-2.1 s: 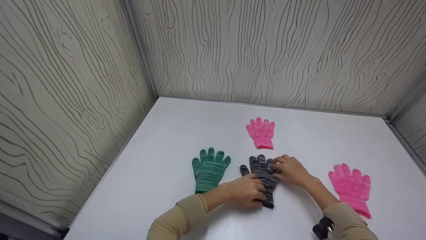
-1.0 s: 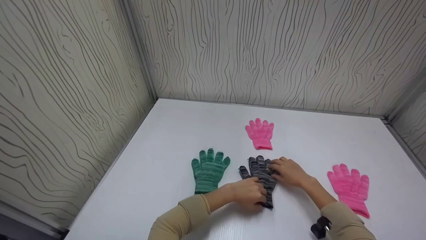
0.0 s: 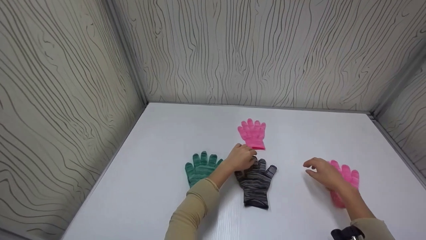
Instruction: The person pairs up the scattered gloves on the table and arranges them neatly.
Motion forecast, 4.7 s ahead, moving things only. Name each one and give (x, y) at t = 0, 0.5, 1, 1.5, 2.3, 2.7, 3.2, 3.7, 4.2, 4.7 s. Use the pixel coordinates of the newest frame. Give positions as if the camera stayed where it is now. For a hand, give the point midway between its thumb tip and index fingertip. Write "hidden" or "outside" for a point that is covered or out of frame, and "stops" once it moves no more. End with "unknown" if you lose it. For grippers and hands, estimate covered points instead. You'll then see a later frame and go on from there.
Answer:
pink knit glove: (252, 134) (252, 134) (252, 134) (251, 136) (251, 137) (255, 133) (269, 137) (284, 138) (299, 145) (313, 157)
pink knit glove: (344, 181) (344, 181) (344, 181) (339, 183) (341, 179) (342, 177) (342, 173) (349, 168) (362, 158) (364, 156)
left hand: (259, 163) (260, 155) (259, 154) (254, 156) (250, 158) (256, 150) (264, 143) (279, 138) (296, 141) (308, 157)
right hand: (310, 175) (338, 193) (344, 206) (342, 209) (343, 199) (347, 197) (352, 191) (362, 180) (377, 165) (378, 163)

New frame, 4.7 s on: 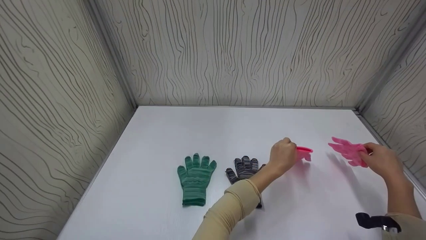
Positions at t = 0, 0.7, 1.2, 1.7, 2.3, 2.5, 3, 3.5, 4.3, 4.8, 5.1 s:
pink knit glove: (303, 154) (304, 171) (304, 178) (305, 181) (305, 183) (306, 183) (307, 192) (307, 192) (307, 192) (307, 192) hidden
pink knit glove: (351, 151) (346, 149) (338, 150) (336, 153) (334, 152) (329, 150) (312, 156) (302, 166) (304, 173) (304, 176) (304, 179)
left hand: (299, 154) (316, 186) (317, 202) (315, 211) (312, 215) (311, 215) (309, 210) (293, 189) (300, 187) (298, 188) (296, 191)
right hand: (365, 157) (361, 156) (355, 157) (351, 159) (350, 160) (346, 160) (330, 165) (319, 174) (312, 191) (310, 197) (309, 204)

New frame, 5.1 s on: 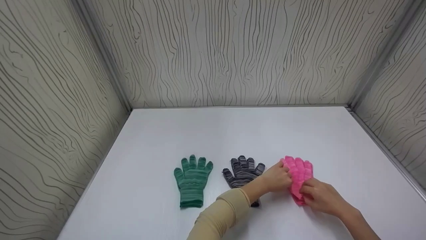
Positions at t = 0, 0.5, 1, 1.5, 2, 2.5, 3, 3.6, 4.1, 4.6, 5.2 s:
left hand: (293, 189) (297, 194) (306, 209) stops
right hand: (305, 201) (308, 190) (315, 175) (313, 174) (313, 177) (315, 177) (317, 179) (316, 181) (310, 172) (306, 167) (306, 166)

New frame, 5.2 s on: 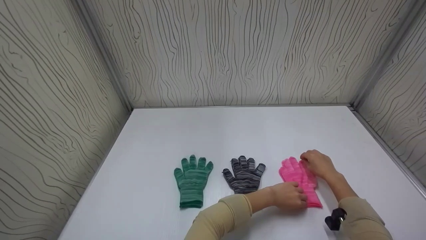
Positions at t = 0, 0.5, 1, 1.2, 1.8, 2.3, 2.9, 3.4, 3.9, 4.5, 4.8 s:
right hand: (307, 166) (305, 167) (307, 167) (308, 166) (308, 166) (297, 163) (298, 165) (299, 163) (299, 163) (293, 163) (289, 166)

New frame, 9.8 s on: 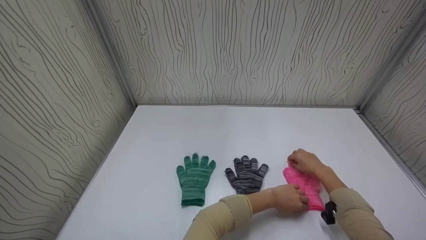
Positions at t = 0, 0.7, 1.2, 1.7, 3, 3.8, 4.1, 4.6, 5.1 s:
left hand: (308, 214) (306, 214) (305, 214) (304, 216) (298, 196) (295, 197) (298, 199) stops
right hand: (295, 169) (294, 168) (296, 169) (292, 177) (317, 179) (317, 182) (318, 181) (318, 183) (316, 186)

